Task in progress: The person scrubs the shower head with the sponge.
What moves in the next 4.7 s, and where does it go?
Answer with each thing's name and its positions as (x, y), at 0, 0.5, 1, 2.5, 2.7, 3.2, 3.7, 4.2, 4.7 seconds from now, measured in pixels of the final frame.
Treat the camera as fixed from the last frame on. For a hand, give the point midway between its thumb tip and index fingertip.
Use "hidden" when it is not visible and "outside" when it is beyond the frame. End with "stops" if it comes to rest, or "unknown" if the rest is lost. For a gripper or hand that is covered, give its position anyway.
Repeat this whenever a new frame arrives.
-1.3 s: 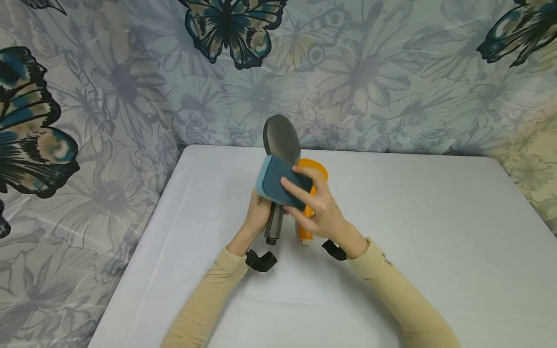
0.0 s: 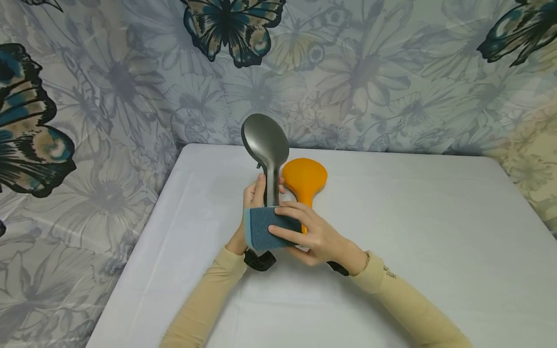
blue sponge: (272, 228) (282, 165) (282, 198) (285, 211) (293, 178) (278, 223) (277, 204) (292, 171) hidden
right hand: (284, 233) (289, 179) (292, 207) (297, 221) (301, 194) (291, 230) (289, 217) (303, 182) unknown

